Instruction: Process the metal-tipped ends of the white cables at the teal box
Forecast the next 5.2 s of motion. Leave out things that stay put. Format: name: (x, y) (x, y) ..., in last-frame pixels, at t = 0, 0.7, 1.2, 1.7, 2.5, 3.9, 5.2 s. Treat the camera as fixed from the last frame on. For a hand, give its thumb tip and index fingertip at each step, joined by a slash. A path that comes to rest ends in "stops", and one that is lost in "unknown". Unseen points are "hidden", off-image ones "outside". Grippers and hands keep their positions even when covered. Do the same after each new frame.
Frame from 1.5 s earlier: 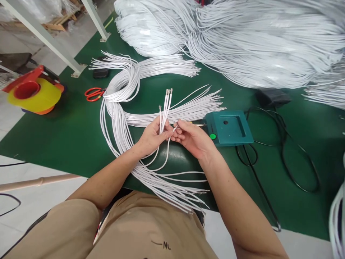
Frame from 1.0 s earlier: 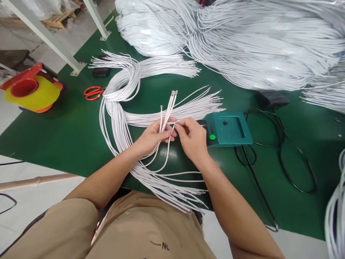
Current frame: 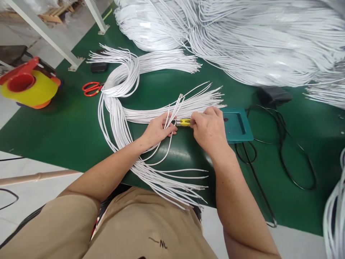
left hand: (177, 129)/(176, 119) (173, 126)/(172, 122) (172, 123)/(175, 124) (176, 131)/(170, 127) (176, 128)/(163, 125) (176, 127)/(175, 118) (173, 124)/(171, 121)
right hand: (196, 121)/(192, 124) (160, 145)/(163, 145) (179, 121)/(181, 127) (172, 119)/(175, 129) (173, 120)/(182, 129) (194, 123)/(191, 122) (160, 151)/(164, 154)

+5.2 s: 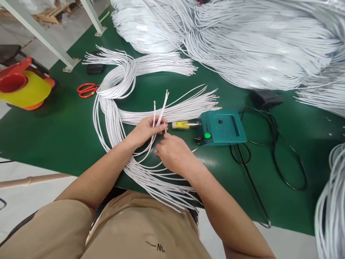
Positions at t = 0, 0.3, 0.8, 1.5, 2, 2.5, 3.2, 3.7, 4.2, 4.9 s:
left hand: (168, 126)/(167, 123) (171, 130)/(172, 125) (167, 123)/(169, 117) (171, 129)/(160, 125) (172, 132)/(162, 128) (170, 128)/(172, 119) (173, 128)/(171, 119) (172, 131)/(172, 122) (169, 127)/(168, 123) (170, 125)/(175, 119)
right hand: (155, 153)/(160, 155) (169, 124)/(169, 132) (165, 122)/(167, 130) (168, 120)/(171, 127) (169, 116)/(172, 128) (169, 121)/(169, 125) (192, 124)/(187, 128) (197, 117)/(198, 109) (158, 145)/(159, 147) (170, 120)/(172, 126)

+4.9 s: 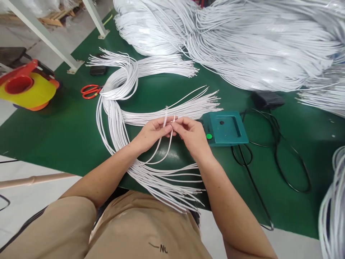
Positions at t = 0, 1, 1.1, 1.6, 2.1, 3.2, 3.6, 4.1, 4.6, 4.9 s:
left hand: (172, 126)/(177, 120) (174, 132)/(164, 130) (173, 132)/(164, 130) (171, 129)/(172, 115) (172, 128)/(172, 118) (171, 131)/(170, 120) (170, 125)/(171, 124) (175, 135)/(174, 128) (174, 132)/(167, 124) (174, 133)/(163, 127)
right hand: (172, 121)/(174, 127) (174, 116)/(173, 129) (173, 117)/(175, 130) (171, 120)/(172, 123) (183, 122)/(182, 119) (200, 116)/(202, 107) (159, 153)/(164, 158) (170, 124)/(174, 128) (172, 122)/(174, 128) (174, 117)/(174, 127)

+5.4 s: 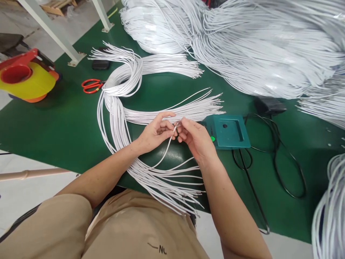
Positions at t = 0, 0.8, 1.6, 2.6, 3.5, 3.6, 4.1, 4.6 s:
bunch of white cables: (141, 172) (140, 171) (140, 171) (127, 170) (131, 154) (131, 150) (125, 45) (142, 62)
left hand: (176, 133)/(174, 119) (175, 131)/(176, 121) (174, 133)/(174, 122) (117, 148)/(136, 138) (124, 143)/(129, 143) (126, 142)/(128, 143) (109, 72)/(105, 66) (141, 65)/(133, 58)
right hand: (180, 119)/(179, 129) (195, 127)/(191, 129) (206, 119)/(210, 109) (252, 144)/(248, 141) (253, 142)/(250, 139) (253, 142)/(251, 140) stops

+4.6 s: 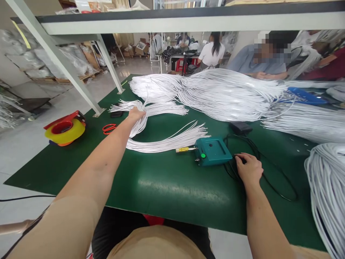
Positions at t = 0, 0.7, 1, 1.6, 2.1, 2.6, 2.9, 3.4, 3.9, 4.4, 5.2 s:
bunch of white cables: (159, 146) (159, 146) (159, 146) (157, 146) (156, 121) (223, 176) (164, 176) (158, 168) (159, 164) stops
left hand: (146, 112)/(139, 108) (147, 113)/(137, 107) (161, 123)/(155, 112) (163, 145)/(158, 143) (155, 125)/(152, 121) (187, 162)/(184, 156) (181, 152)/(179, 153) (176, 148)/(176, 147) (177, 152)/(171, 150) stops
right hand: (237, 156)/(236, 156) (237, 157)/(235, 157) (237, 158)/(234, 157) (236, 158)/(233, 157) (236, 158)/(233, 157) (235, 159)/(232, 158) (237, 152)/(234, 147) (174, 139)/(176, 143) (182, 137)/(180, 139) (174, 144)/(175, 147) (177, 139)/(176, 148)

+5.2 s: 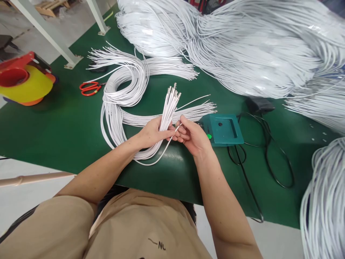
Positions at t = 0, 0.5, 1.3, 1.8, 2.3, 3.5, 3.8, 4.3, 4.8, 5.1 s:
left hand: (178, 133)/(172, 128) (177, 131)/(178, 116) (175, 132)/(177, 120) (177, 130)/(176, 120) (175, 131)/(175, 123) (172, 128)/(172, 121) (172, 130)/(172, 122) (173, 124)/(171, 121) (177, 130)/(171, 126) (177, 128)/(168, 124)
right hand: (182, 113)/(177, 124) (178, 119)/(176, 121) (177, 122)/(176, 128) (192, 127)/(191, 127) (194, 126)/(191, 128) (155, 153)/(157, 152) (165, 139)/(170, 147) (182, 116)/(186, 123) (174, 121)/(174, 124) (177, 121)/(179, 126)

